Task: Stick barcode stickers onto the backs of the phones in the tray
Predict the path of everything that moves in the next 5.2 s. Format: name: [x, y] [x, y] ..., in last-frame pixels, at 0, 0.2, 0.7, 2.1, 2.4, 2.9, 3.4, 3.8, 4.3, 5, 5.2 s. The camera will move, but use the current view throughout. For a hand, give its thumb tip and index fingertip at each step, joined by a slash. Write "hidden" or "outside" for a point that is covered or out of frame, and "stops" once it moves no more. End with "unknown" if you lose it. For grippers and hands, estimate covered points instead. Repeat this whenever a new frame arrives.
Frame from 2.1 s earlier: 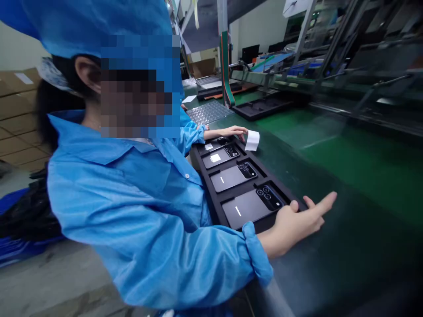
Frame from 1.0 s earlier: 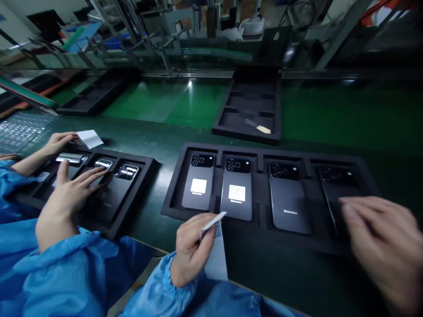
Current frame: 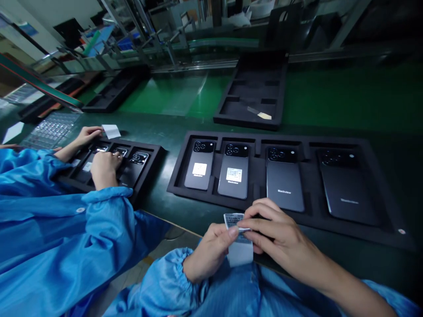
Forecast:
white sticker backing strip: [239, 241] [239, 244] [238, 240] [291, 245] [289, 239] stops
barcode sticker: [234, 220] [233, 221] [235, 216] [289, 180] [289, 183] stops
left hand: [237, 224]/[251, 241] [234, 220]/[244, 228] [236, 220]/[241, 223] [286, 239]/[293, 227] [284, 232]/[284, 225] stops
right hand: [250, 228]/[237, 229] [247, 228]/[238, 231] [255, 233]/[241, 227] [296, 174]/[296, 176] [290, 176]/[292, 180] stops

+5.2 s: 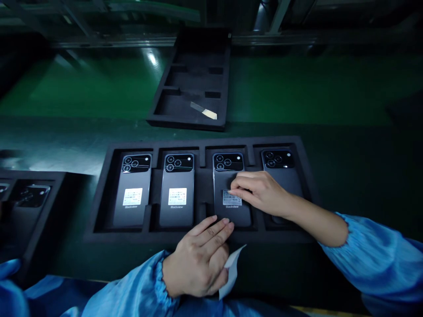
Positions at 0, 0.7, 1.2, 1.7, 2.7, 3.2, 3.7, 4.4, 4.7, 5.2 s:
right hand: [230, 189]/[236, 195] [231, 190]/[235, 195] [231, 191]/[234, 195] [232, 195]/[234, 194] [231, 183]/[236, 182] [218, 184]/[211, 162] [222, 180]/[214, 163] [226, 184]/[217, 167] [223, 190]/[215, 166] [226, 189]/[217, 164]

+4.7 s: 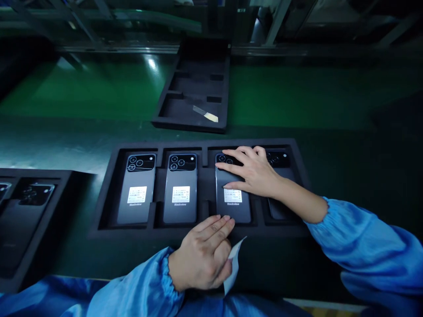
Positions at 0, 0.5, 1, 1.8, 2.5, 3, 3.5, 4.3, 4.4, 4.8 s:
white sticker backing strip: [233, 266] [234, 266] [233, 266] [199, 284] [219, 261] [213, 257] [204, 254] [194, 240] [192, 241] [195, 244]
barcode sticker: hidden hidden hidden [202, 225] [213, 249] [215, 238] [248, 203] [216, 223] [213, 224] [220, 228]
left hand: [228, 257]/[230, 244] [228, 257]/[230, 246] [229, 257]/[232, 244] [199, 233]/[218, 244] unknown
right hand: [224, 188]/[218, 166] [228, 188]/[219, 164] [234, 194]/[223, 166] [205, 256]/[196, 231] [221, 261]/[210, 239] [223, 246]/[216, 242] [261, 201]/[247, 212] [218, 231]/[226, 209] [215, 244]/[226, 204] [232, 219]/[223, 208]

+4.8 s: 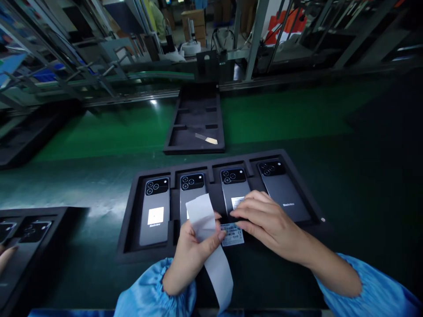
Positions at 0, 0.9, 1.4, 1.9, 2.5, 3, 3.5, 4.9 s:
white sticker backing strip: [213, 251] [275, 260] [287, 282] [280, 282] [279, 279] stops
barcode sticker: [232, 234] [291, 167] [264, 194] [265, 207] stops
black foam tray with four phones: [215, 201] [215, 208] [192, 209] stops
left hand: [224, 231]/[216, 219] [276, 268]/[291, 253] [273, 276]/[281, 263] [262, 268]/[272, 260] stops
right hand: [240, 222]/[232, 215] [302, 176]/[299, 169] [274, 199]/[270, 196] [268, 202]/[268, 205] [267, 204]/[267, 209] stops

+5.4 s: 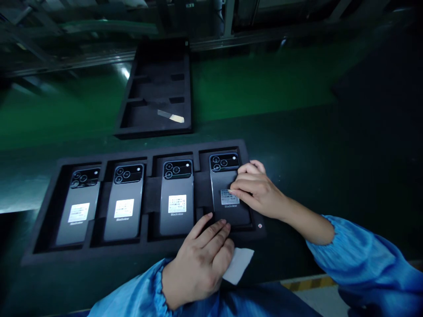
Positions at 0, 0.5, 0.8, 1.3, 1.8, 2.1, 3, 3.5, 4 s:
white sticker backing strip: [238, 265] [238, 265] [238, 264] [238, 262] [239, 263] [238, 262] [232, 258] [236, 265] [223, 256]
left hand: [223, 256]/[234, 244] [221, 256]/[233, 244] [223, 256]/[234, 243] [222, 257]/[234, 242] [225, 261]/[235, 244] [225, 260]/[234, 242] [215, 257]/[231, 239] [219, 251]/[242, 231] [236, 253]/[251, 201]
right hand: [232, 188]/[233, 194] [232, 189]/[234, 194] [229, 198]/[233, 193] [230, 199]/[233, 183] [225, 203]/[222, 152] [222, 190]/[219, 147] [232, 192]/[217, 147] [231, 180]/[217, 152] [232, 176]/[217, 155]

